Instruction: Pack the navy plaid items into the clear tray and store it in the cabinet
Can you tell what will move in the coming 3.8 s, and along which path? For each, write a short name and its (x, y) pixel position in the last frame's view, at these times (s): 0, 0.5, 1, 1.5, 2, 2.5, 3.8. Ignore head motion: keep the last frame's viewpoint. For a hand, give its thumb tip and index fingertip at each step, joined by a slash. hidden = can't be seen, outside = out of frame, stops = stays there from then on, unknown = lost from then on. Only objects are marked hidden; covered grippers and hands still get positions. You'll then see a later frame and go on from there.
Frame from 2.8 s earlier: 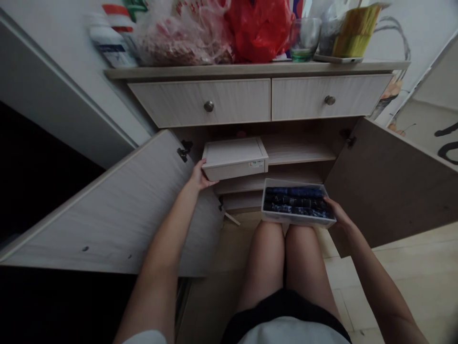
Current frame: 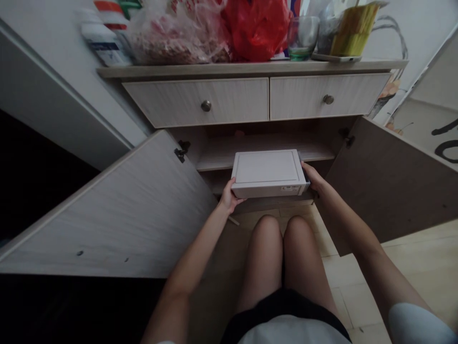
white plastic drawer case: (268, 172) (269, 167) (269, 154) (269, 153) (269, 150) (268, 145) (267, 139)
left hand: (235, 179)/(241, 180) (237, 171)/(244, 174) (252, 164)/(248, 161) (250, 163)/(237, 152) (258, 171)/(255, 157) (261, 164)/(254, 150) (260, 148)/(255, 136)
right hand: (299, 161)/(294, 166) (299, 164)/(291, 164) (300, 141)/(287, 149) (300, 146)/(298, 141) (288, 162)/(281, 154) (283, 160)/(281, 148) (279, 143)/(277, 134)

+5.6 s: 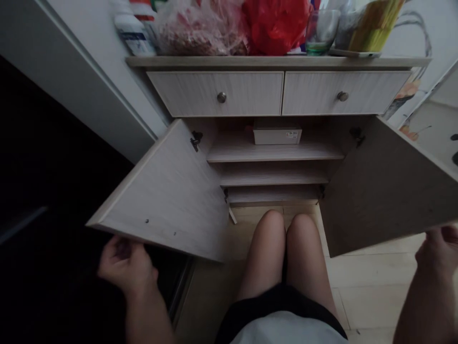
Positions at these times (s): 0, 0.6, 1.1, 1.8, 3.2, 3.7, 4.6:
light wood cabinet door: (170, 199) (209, 188) (228, 171) (234, 164) (233, 159) stops
light wood cabinet door: (384, 189) (356, 180) (333, 163) (322, 161) stops
left hand: (140, 233)/(127, 234) (205, 212)/(200, 208) (250, 185)/(247, 182) (271, 159)/(270, 157) (274, 145)/(273, 143) (273, 147)/(265, 137) (263, 161)/(262, 149)
right hand: (423, 215)/(428, 223) (365, 206)/(365, 205) (322, 184)/(323, 185) (293, 158)/(295, 162) (284, 145)/(286, 148) (287, 147)/(295, 139) (296, 164)/(295, 145)

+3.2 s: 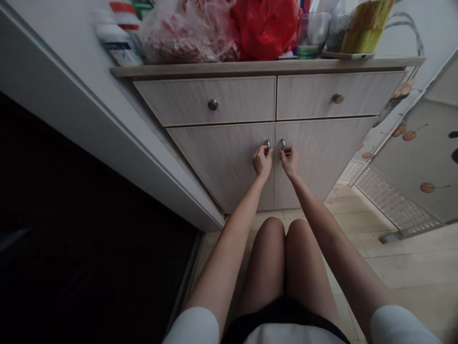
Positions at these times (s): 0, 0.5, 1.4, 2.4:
left hand: (270, 150)/(269, 149) (269, 153)/(261, 143) (259, 169)/(258, 156) (270, 158)/(272, 160)
right hand: (280, 150)/(283, 152) (284, 152)/(291, 143) (294, 170)/(292, 150) (282, 153)/(281, 158)

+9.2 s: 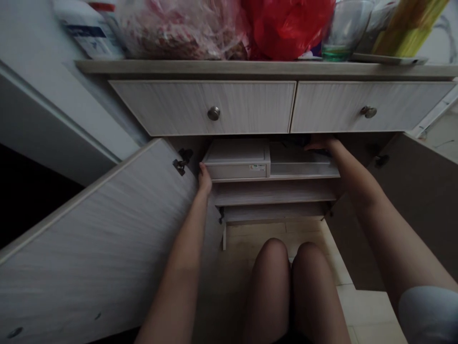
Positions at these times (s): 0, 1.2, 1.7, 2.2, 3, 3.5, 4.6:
light wood cabinet door: (114, 244) (114, 244) (114, 244) (153, 238) (237, 190) (235, 184) (233, 183)
light wood cabinet door: (406, 215) (406, 215) (406, 215) (404, 217) (332, 185) (328, 179) (329, 180)

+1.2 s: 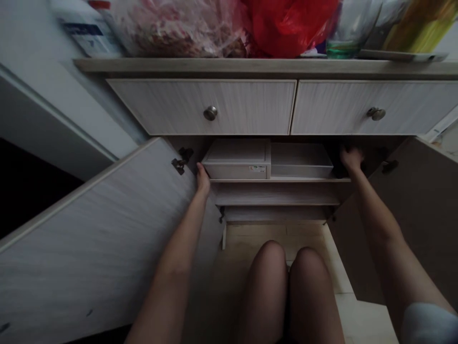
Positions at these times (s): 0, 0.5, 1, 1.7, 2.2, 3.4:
light wood cabinet door: (113, 244) (113, 244) (150, 236) (236, 191) (235, 185) (232, 184)
light wood cabinet door: (411, 220) (411, 220) (411, 228) (334, 190) (331, 183) (331, 184)

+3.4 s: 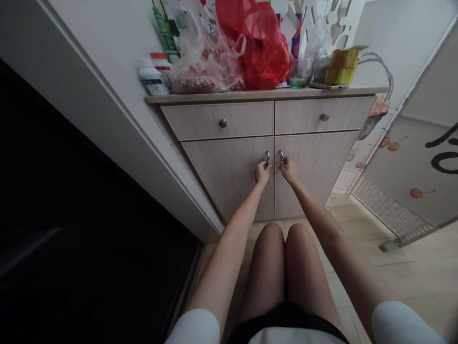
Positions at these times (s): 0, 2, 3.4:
light wood cabinet door: (312, 173) (313, 175) (320, 179)
left hand: (270, 166)/(270, 165) (253, 151)/(263, 166) (255, 196)/(257, 197)
right hand: (282, 162)/(281, 162) (291, 147)/(285, 161) (303, 185)/(301, 188)

